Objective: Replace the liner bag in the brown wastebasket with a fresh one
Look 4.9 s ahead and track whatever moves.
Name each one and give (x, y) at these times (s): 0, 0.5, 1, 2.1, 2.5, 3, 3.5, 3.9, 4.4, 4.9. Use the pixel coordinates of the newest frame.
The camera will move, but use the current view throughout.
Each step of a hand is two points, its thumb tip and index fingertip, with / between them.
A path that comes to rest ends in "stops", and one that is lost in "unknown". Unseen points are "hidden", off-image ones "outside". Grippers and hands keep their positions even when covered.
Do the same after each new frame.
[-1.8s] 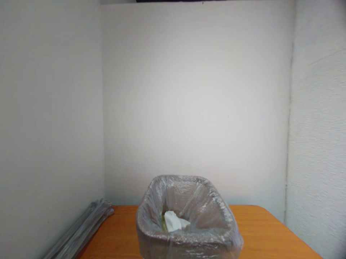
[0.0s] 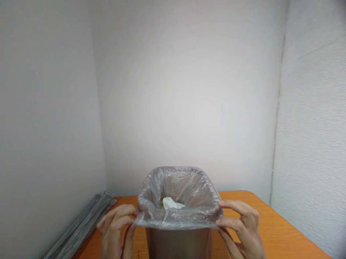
gray liner bag filled with trash: (180, 198) (178, 190) (178, 190) (176, 187) (177, 188) (177, 182) (182, 199) (186, 196) (180, 194) (177, 193)
right hand: (223, 219)/(219, 224) (208, 166)/(206, 172) (200, 171)/(205, 177) (238, 181)/(227, 181) (213, 185)/(205, 171) (218, 146)/(212, 153) (182, 168)/(179, 176) (193, 159)/(190, 166) (191, 172)/(186, 176) (187, 173)/(180, 165)

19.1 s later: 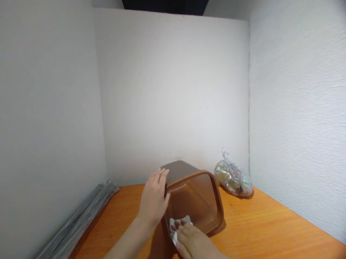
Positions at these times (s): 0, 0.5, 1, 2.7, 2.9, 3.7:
brown wastebasket: (190, 201) (192, 198) (191, 197) (197, 203) stops
white wipe: (179, 227) (180, 203) (182, 192) (185, 213) (200, 229) (215, 176)
left hand: (165, 190)/(167, 173) (169, 227)/(165, 208) (167, 224)/(164, 204) (180, 188)/(182, 178) stops
right hand: (179, 248)/(172, 235) (179, 213)/(173, 205) (180, 199)/(177, 194) (186, 217)/(185, 215) (209, 240)/(204, 241) (224, 188)/(216, 173)

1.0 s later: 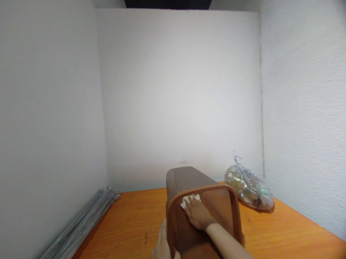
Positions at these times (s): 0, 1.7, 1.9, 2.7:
brown wastebasket: (201, 210) (212, 223) (212, 229) (212, 226)
white wipe: (190, 201) (194, 230) (214, 253) (233, 188)
left hand: (173, 243)/(169, 217) (189, 202)/(191, 188) stops
right hand: (187, 210)/(183, 204) (195, 235)/(194, 232) outside (246, 204)/(235, 183)

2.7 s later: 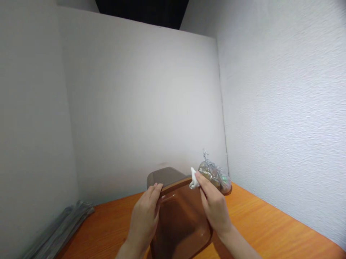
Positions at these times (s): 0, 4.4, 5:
brown wastebasket: (178, 212) (160, 180) (160, 180)
left hand: (159, 197)/(163, 186) (148, 149)/(147, 139) (137, 135)/(133, 135)

